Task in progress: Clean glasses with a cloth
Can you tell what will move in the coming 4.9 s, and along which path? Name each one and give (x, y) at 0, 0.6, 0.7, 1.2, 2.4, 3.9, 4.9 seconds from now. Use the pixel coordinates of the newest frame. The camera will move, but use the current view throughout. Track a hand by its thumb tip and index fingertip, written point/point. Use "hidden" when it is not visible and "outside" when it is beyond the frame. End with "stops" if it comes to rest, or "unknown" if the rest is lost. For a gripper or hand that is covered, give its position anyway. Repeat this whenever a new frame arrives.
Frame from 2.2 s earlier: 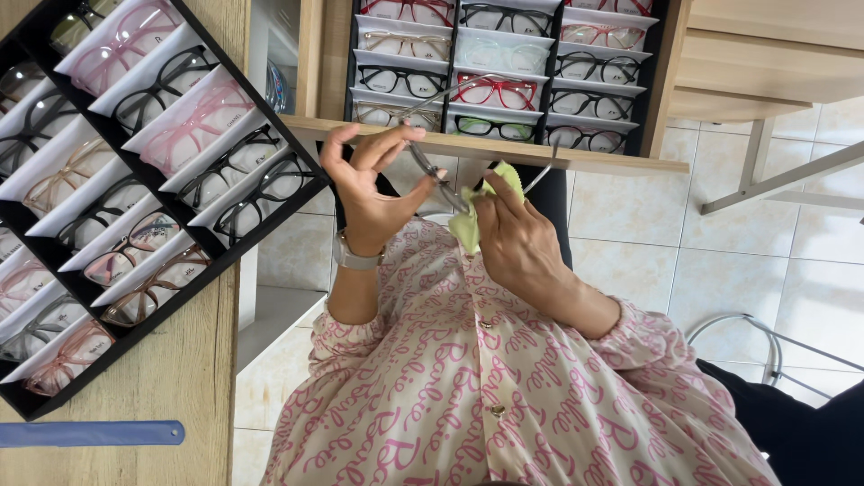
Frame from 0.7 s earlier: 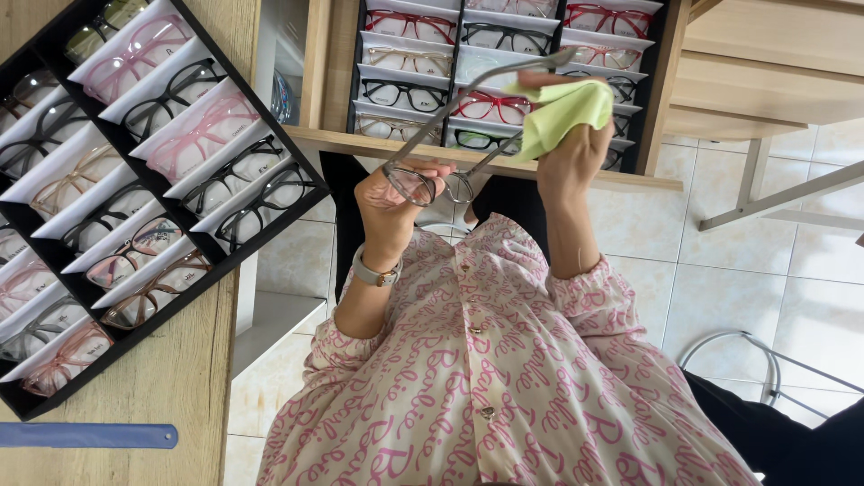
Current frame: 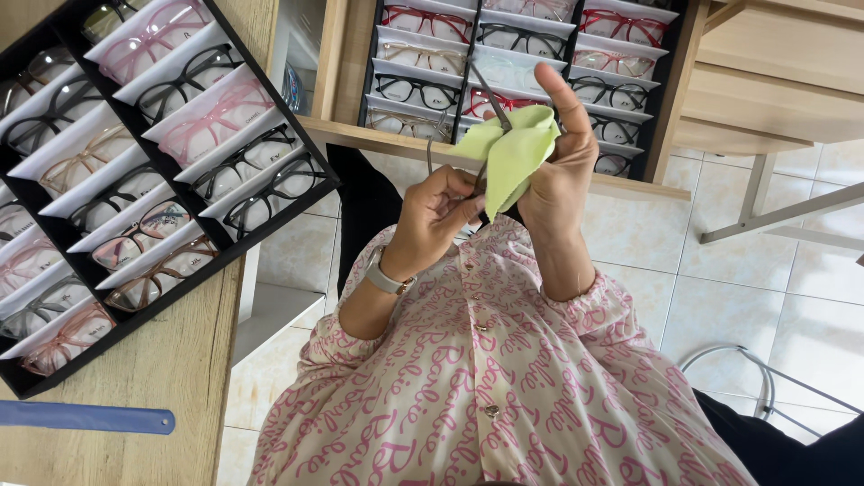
light green cleaning cloth: (510, 153) (509, 167) (525, 165) (501, 180) (480, 194) (484, 166) (563, 154)
translucent grey glasses: (482, 175) (493, 179) (496, 185) (459, 161) (457, 162) (478, 166) (492, 247)
left hand: (484, 211)/(473, 207) (493, 207)/(503, 205) (497, 201)/(511, 202) (450, 176)/(473, 170) (458, 176)/(477, 165) (465, 182)/(477, 189) (492, 242)/(480, 243)
right hand: (498, 151)/(540, 84) (493, 187)/(518, 119) (528, 150)/(538, 129) (478, 205)/(491, 145) (463, 196)/(482, 147) (508, 160)/(469, 162) (593, 127)/(576, 140)

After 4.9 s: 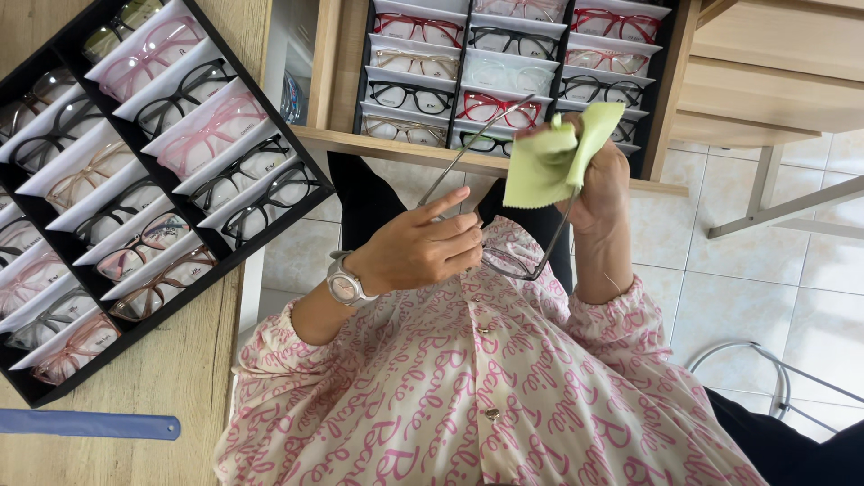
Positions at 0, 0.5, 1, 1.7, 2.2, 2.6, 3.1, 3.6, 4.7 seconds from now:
light green cleaning cloth: (559, 159) (478, 192) (471, 220) (532, 98) (548, 114) (535, 139) (533, 145) (541, 136) (518, 160)
translucent grey glasses: (489, 254) (486, 268) (469, 230) (511, 139) (465, 81) outside outside stops
black-framed glasses: hidden hidden hidden outside outside outside outside outside (444, 157)
left hand: (488, 249)/(477, 250) (486, 285)/(494, 272) (472, 247)/(467, 243) (531, 150)/(527, 149) (460, 89)/(455, 96) outside outside outside (439, 169)/(447, 170)
right hand: (588, 131)/(571, 145) (489, 167)/(459, 195) (509, 229)/(467, 213) (566, 103)/(536, 84) (561, 118)/(530, 93) (557, 143)/(531, 122) (553, 144)/(527, 126) (567, 138)/(545, 113) (545, 158)/(538, 154)

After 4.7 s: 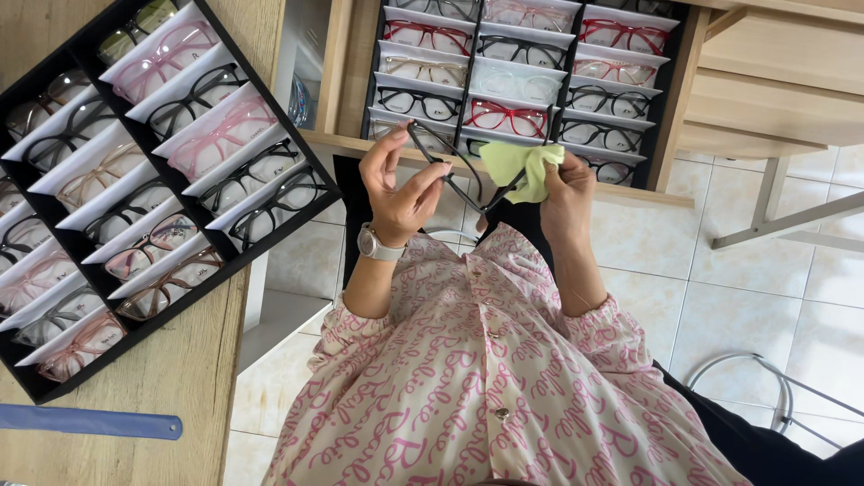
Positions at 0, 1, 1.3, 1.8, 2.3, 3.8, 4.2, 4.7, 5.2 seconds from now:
light green cleaning cloth: (521, 169) (497, 159) (461, 184) (502, 248) (544, 152) (485, 193) (527, 198) (534, 192) (486, 207)
black-framed glasses: (447, 165) (486, 181) (459, 170) (459, 205) (404, 171) (473, 200) (500, 213) (474, 196) (449, 176)
left hand: (442, 176)/(450, 178) (491, 197)/(476, 179) (480, 186)/(447, 182) (453, 193)/(452, 166) (425, 171)/(426, 171) (466, 214)/(467, 225) (484, 242)/(489, 233) (465, 215)/(492, 220) (460, 196)/(480, 183)
right hand: (549, 167)/(541, 163) (522, 171)/(505, 172) (472, 186)/(482, 195) (507, 243)/(507, 238) (554, 164)/(556, 157) (479, 212)/(528, 153) (530, 200)/(568, 160) (542, 194)/(555, 154) (485, 206)/(506, 194)

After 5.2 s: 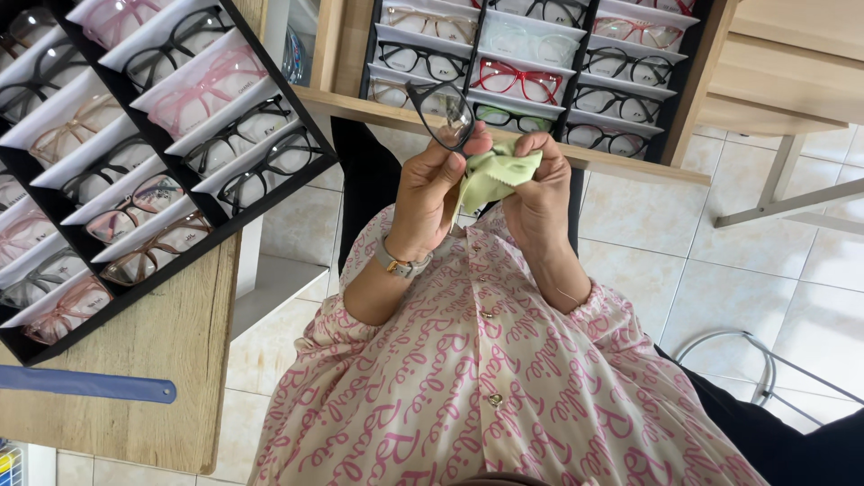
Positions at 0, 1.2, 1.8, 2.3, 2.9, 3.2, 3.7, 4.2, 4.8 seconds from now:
light green cleaning cloth: (494, 177) (494, 190) (533, 156) (555, 170) (481, 181) (604, 124) (558, 190) (537, 167) (509, 114)
black-framed glasses: (456, 142) (467, 161) (500, 171) (475, 197) (506, 248) (502, 230) (502, 194) (498, 139) outside
left hand: (468, 164)/(489, 150) (467, 177)/(491, 185) (489, 192)/(498, 192) (470, 196)/(465, 199) (507, 265)/(514, 262) (500, 254)/(500, 253) (493, 214)/(491, 213) (487, 157)/(482, 152) outside
right hand: (493, 176)/(516, 164) (495, 181)/(518, 169) (530, 152)/(570, 111) (562, 160)/(556, 98) (480, 187)/(460, 198) (638, 134)/(609, 133) (564, 201)/(526, 182) (523, 164)/(532, 129) (516, 124)/(510, 100)

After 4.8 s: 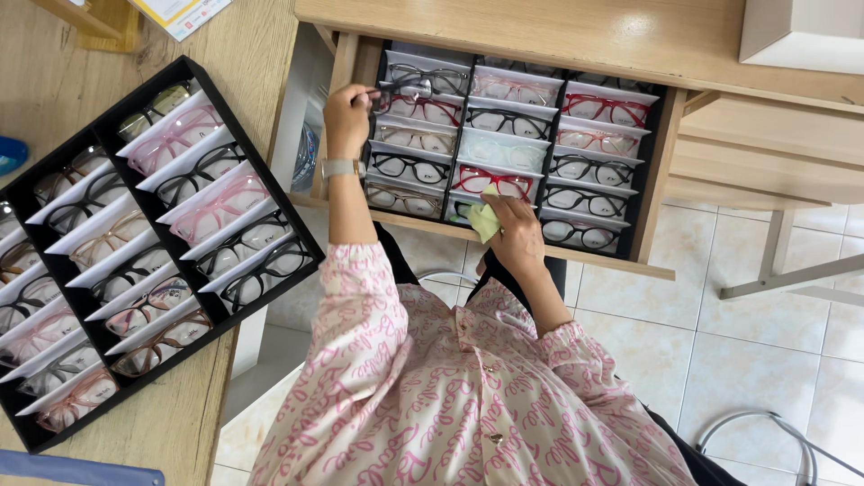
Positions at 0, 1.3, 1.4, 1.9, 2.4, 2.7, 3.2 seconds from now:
light green cleaning cloth: (485, 216) (499, 207) (517, 202) (581, 214) (509, 264) (542, 251) (494, 262)
black and green glasses: (464, 211) (464, 211) (464, 211) (515, 205) (501, 254) (449, 267) (462, 295)
right hand: (492, 224)/(485, 204) (504, 225)/(506, 190) (510, 214)/(529, 189) (583, 225)/(625, 201) (503, 261)/(511, 248) (552, 246)/(550, 241) (490, 263)/(484, 254)

